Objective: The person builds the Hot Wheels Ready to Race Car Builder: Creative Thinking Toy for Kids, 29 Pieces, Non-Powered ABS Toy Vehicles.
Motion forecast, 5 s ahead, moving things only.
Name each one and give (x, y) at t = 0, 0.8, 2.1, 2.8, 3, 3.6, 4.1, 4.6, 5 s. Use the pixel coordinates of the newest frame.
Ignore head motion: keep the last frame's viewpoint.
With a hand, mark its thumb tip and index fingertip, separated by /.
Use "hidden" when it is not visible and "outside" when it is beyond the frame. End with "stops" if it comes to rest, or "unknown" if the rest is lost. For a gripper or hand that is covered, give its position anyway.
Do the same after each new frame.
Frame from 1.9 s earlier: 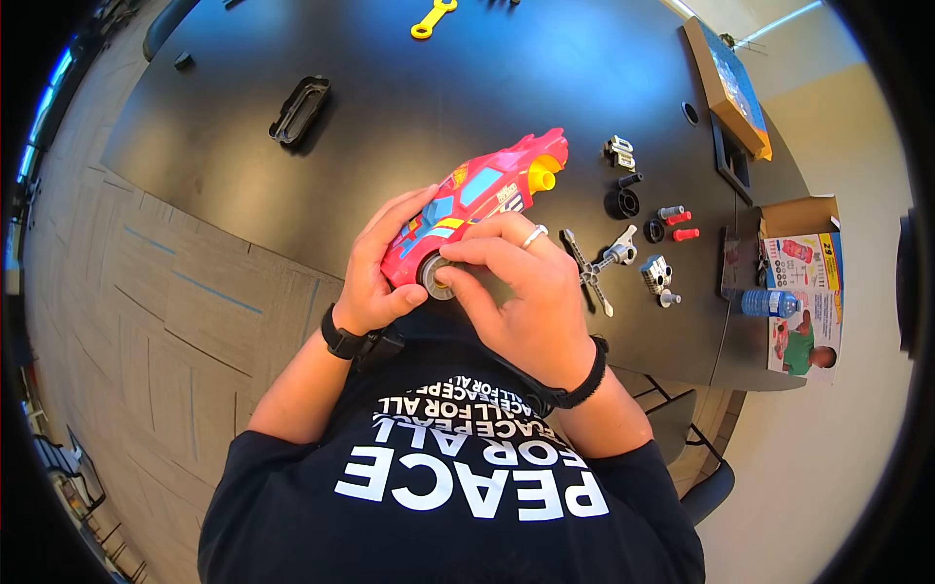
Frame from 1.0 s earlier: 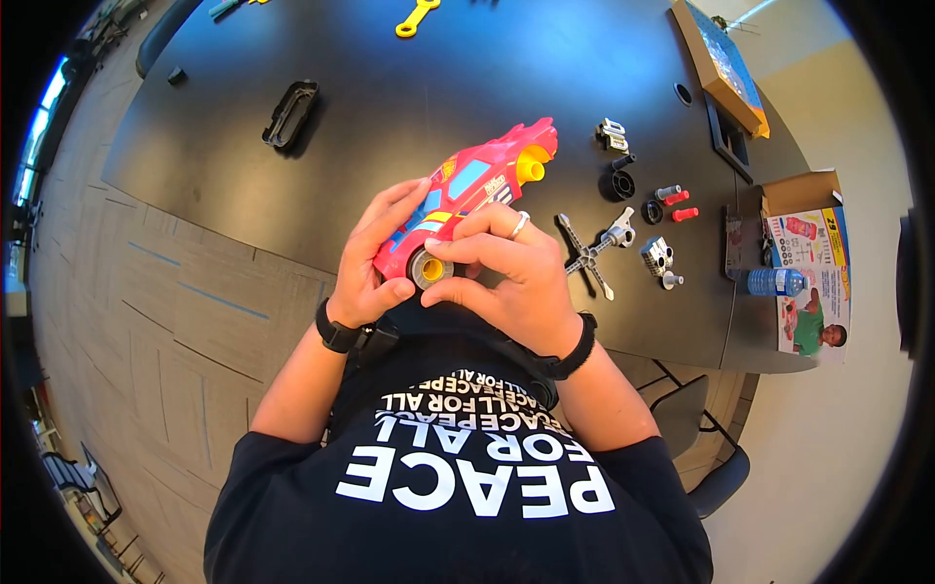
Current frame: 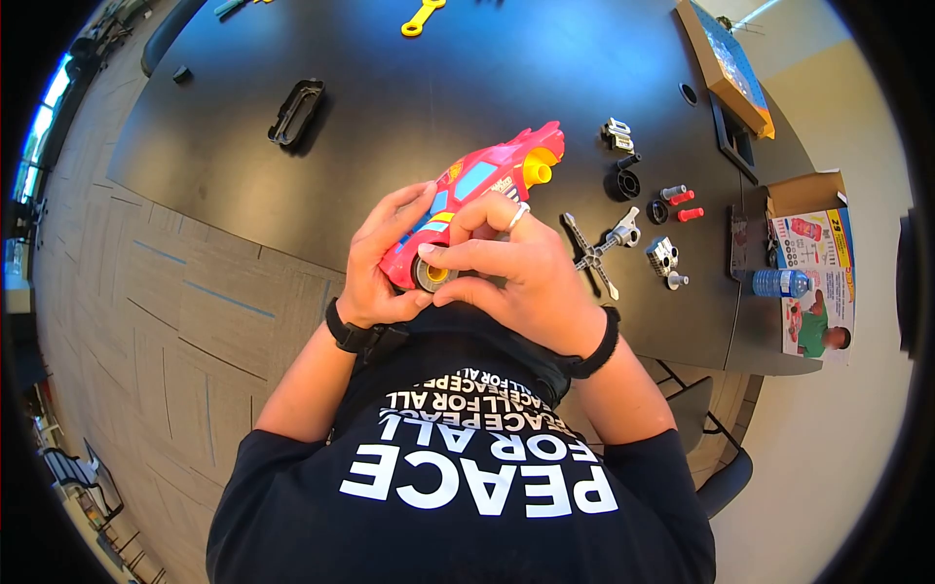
gray wheel rim: (435, 272) (424, 262) (430, 253) (431, 253) (430, 251) (442, 259) (454, 267) (464, 278) (463, 277)
gray plastic screw: (672, 191) (672, 191) (581, 222) (436, 253) (430, 253) (448, 261) (458, 275) (469, 286) (469, 281)
gray cross wrench: (592, 257) (592, 257) (592, 257) (592, 257) (593, 254) (576, 283) (508, 298) (519, 318) (519, 318)
left hand: (441, 297)/(430, 183) (418, 287)/(417, 179) (422, 279)/(421, 174) (416, 280)/(421, 174) (410, 277)/(419, 172) (427, 294)/(425, 174) (443, 302)/(432, 182) (453, 313)/(439, 186) (455, 311)/(440, 185)
right hand: (442, 293)/(437, 254) (647, 214)/(657, 202) (585, 239)/(582, 188) (495, 268)/(515, 201) (597, 261)/(617, 253) (606, 304)/(599, 268) (558, 319)/(553, 274) (540, 330)/(559, 299) (524, 334)/(547, 306)

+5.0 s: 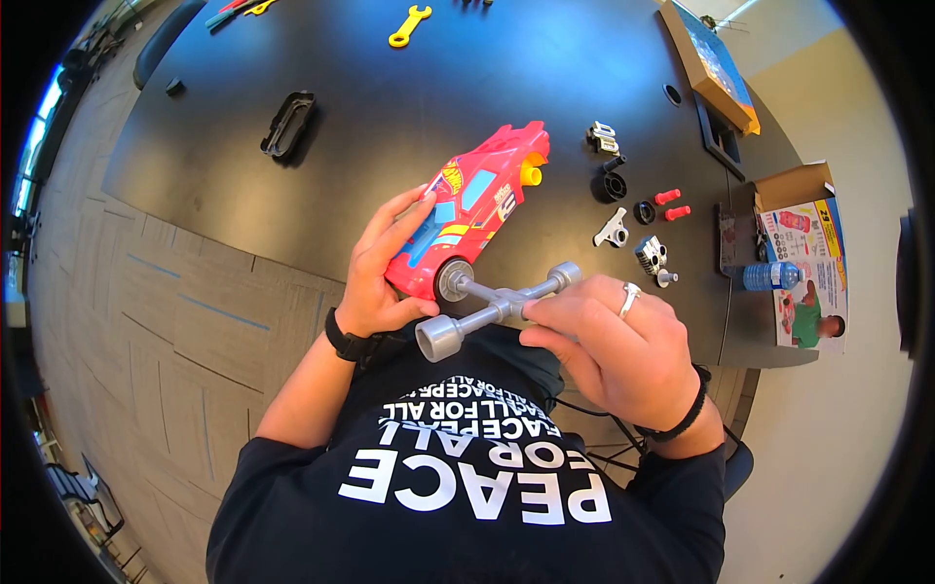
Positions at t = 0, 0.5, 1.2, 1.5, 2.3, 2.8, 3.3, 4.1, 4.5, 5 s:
red and yellow toy car body: (467, 206) (461, 203) (466, 203) (462, 213) (466, 184) (478, 225) (482, 222) (480, 215) stops
gray wheel rim: (454, 280) (445, 271) (446, 290) hidden hidden (393, 280) (391, 271) (393, 258) stops
gray plastic screw: (460, 282) (451, 274) (449, 294) hidden hidden (390, 283) (388, 274) (391, 261) stops
gray cross wrench: (505, 305) (597, 268) (601, 254) (612, 255) stops
black toy wheel: (609, 187) (609, 187) (609, 187) (609, 187) (586, 237) (530, 247) (525, 235) (530, 225) stops
black wheel rim: (644, 212) (644, 212) (644, 212) (644, 212) (644, 212) (644, 212) (645, 212) (600, 231) (557, 229) (527, 224)
left hand: (448, 314)/(430, 192) (437, 298)/(423, 188) (435, 305)/(425, 217) (393, 298)/(415, 228) (396, 219)/(420, 152) (409, 267)/(435, 193) (411, 264)/(438, 186) (414, 256)/(436, 182) stops
right hand: (515, 332)/(536, 303) (605, 290)/(619, 283) (575, 265)/(588, 265) (608, 200)/(634, 185) (602, 228)/(587, 211) (537, 230)/(537, 210) (634, 209)/(655, 192) (611, 224)/(617, 200) (573, 224)/(577, 200) (560, 222)/(553, 204)

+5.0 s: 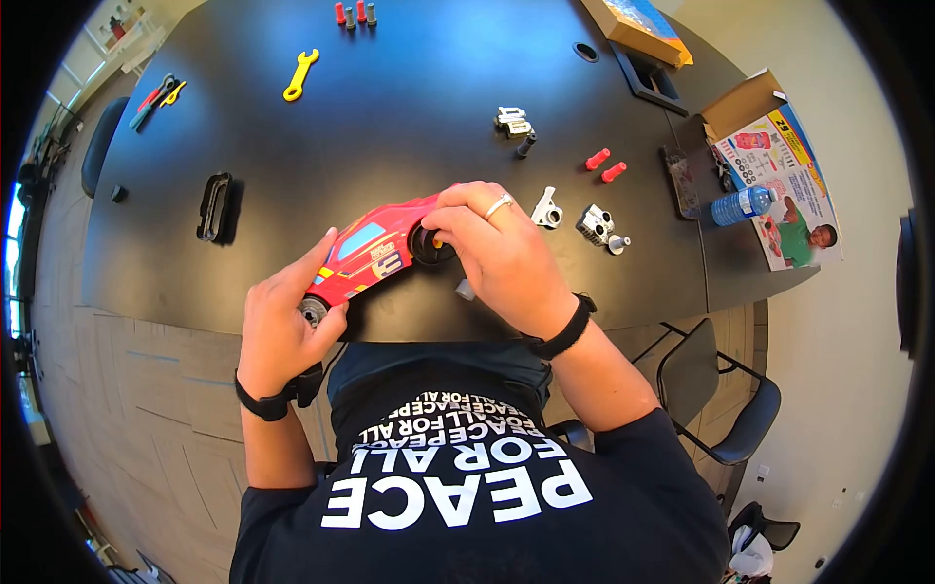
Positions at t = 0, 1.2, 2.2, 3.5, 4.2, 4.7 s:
red and yellow toy car body: (375, 251) (372, 238) (349, 215) (370, 234) stops
gray wheel rim: (311, 311) (300, 290) hidden hidden hidden hidden
gray plastic screw: (308, 314) (299, 293) hidden hidden hidden hidden
gray cross wrench: (470, 285) (470, 285) (470, 285) (514, 241) (465, 348) (464, 288)
black toy wheel: (430, 244) (423, 225) (381, 193) (409, 218) (409, 218) (408, 209)
black wheel rim: (431, 241) (425, 227) (381, 192) (409, 219) (409, 219) (407, 209)
black plastic screw: (524, 146) (524, 146) (531, 159) (413, 217) (414, 217) (410, 205)
left hand: (333, 304)/(332, 227) (327, 288)/(327, 216) (286, 264)/(288, 205) (318, 297)/(307, 232) stops
right hand: (455, 231)/(436, 218) (433, 235)/(440, 188) (519, 176)/(526, 134) (534, 232)/(539, 228) (476, 322)/(456, 313) (482, 276)/(482, 261)

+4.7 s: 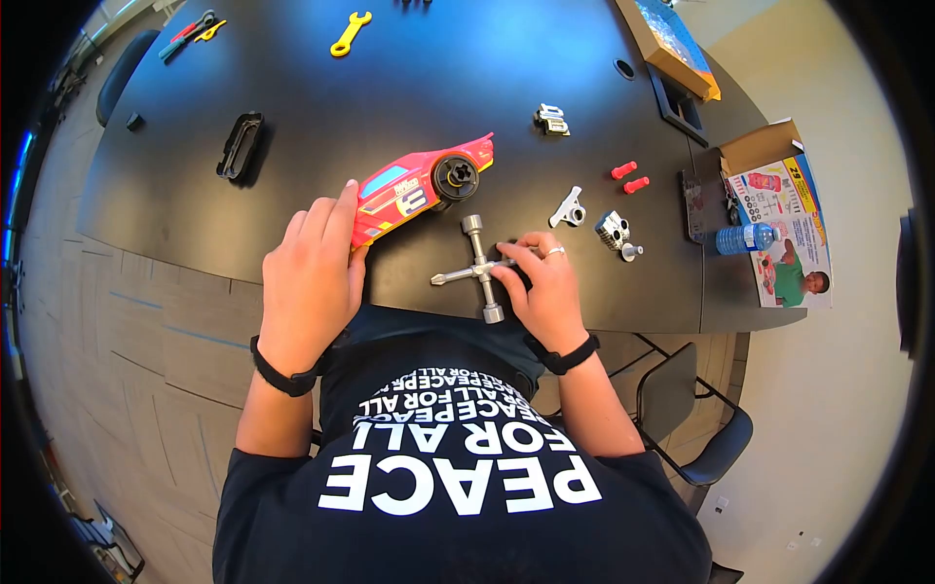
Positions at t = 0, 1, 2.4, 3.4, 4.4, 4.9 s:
red and yellow toy car body: (409, 191) (432, 214) (433, 211) (444, 205) (467, 203) (396, 152)
gray cross wrench: (482, 269) (546, 225) (530, 209) (606, 270) (578, 248) (578, 248)
black toy wheel: (454, 178) (483, 208) (484, 206) (487, 239) (491, 241) (336, 114)
black wheel rim: (456, 177) (486, 209) (487, 207) hidden hidden hidden
black plastic screw: (460, 174) (487, 216) (491, 212) (494, 247) (498, 246) (317, 119)
silver toy bumper: (567, 209) (567, 209) (567, 209) (567, 209) (566, 208) (492, 232)
left hand: (349, 245)/(353, 179) (372, 265)/(379, 199) (373, 266)/(379, 200) (382, 244)/(406, 194) (409, 248)/(434, 158) (381, 213)/(413, 159)
right hand: (506, 258)/(508, 243) (604, 240)/(584, 219) (533, 200)/(585, 196) (620, 267)/(616, 266) (572, 214)/(578, 189) (509, 250)/(513, 192)

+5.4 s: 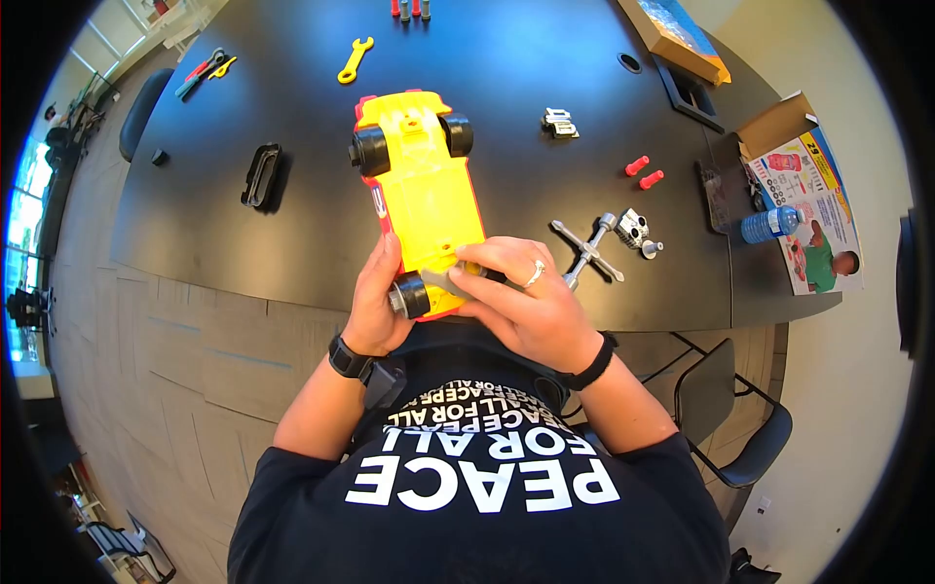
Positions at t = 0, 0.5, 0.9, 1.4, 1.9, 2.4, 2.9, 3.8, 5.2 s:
red and yellow toy car body: (419, 201) (427, 204) (433, 201) (420, 196) (399, 204) (405, 191) stops
gray plastic screw: (394, 299) (395, 297) (401, 293) (389, 294) (375, 294) (379, 273) stops
black toy wheel: (370, 150) (369, 154) (380, 152) (356, 155) (342, 168) (354, 152) stops
silver toy bumper: (446, 280) (463, 295) (457, 291) (455, 289) (436, 286) (436, 264) stops
gray plastic screw: (652, 248) (652, 248) (652, 248) (652, 248) (650, 247) hidden hidden (657, 239) (432, 261)
left hand: (383, 230)/(429, 210) (408, 242)/(424, 201) (466, 317)/(426, 202) (453, 300)/(402, 208) (433, 296)/(383, 214) (437, 276)/(390, 197) stops
right hand: (475, 299)/(459, 277) (489, 319)/(479, 312) (480, 308)/(467, 297) (580, 252)/(591, 230) (643, 250)/(661, 219) (614, 217)/(621, 191) (623, 208)/(631, 183) (655, 252)/(661, 236) (497, 293)/(511, 289)

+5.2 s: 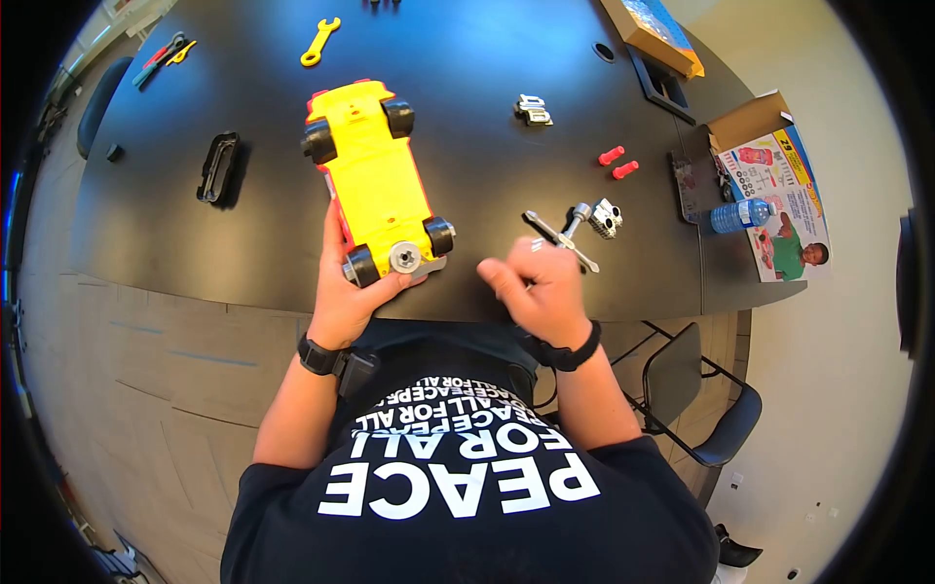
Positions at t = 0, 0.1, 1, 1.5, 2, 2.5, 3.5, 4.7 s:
red and yellow toy car body: (374, 180) (370, 182) (371, 183) (372, 184) (362, 177) (357, 154) (422, 250) (449, 250)
gray cross wrench: (564, 239) (564, 239) (413, 260) (434, 258) (545, 241) (566, 235) (564, 226) (564, 226)
black toy wheel: (318, 142) (313, 143) (317, 143) (321, 138) (304, 143) (302, 153) (460, 298) hidden
black plastic screw: hidden hidden (304, 147) (308, 142) (289, 148) (278, 162) (461, 303) hidden
silver toy bumper: (413, 264) (412, 263) (411, 261) (411, 260) (404, 273) (390, 274) hidden hidden
chrome engine piece with two holes: (605, 218) (605, 218) (605, 218) (605, 218) (605, 218) (605, 218) (617, 214) (507, 247)
left hand: (412, 272)/(358, 184) (409, 270)/(352, 185) (411, 271)/(339, 185) (417, 270)/(342, 182) (372, 256)/(323, 184) (350, 253)/(304, 192) (371, 284)/(398, 272) (470, 282)/(470, 212)
right hand: (475, 289)/(489, 285) (536, 244)/(549, 235) (476, 266)/(476, 251) (433, 254)/(470, 242) (565, 228)/(566, 233) (571, 224)/(573, 229) (612, 229)/(624, 198) (510, 272)/(512, 225)

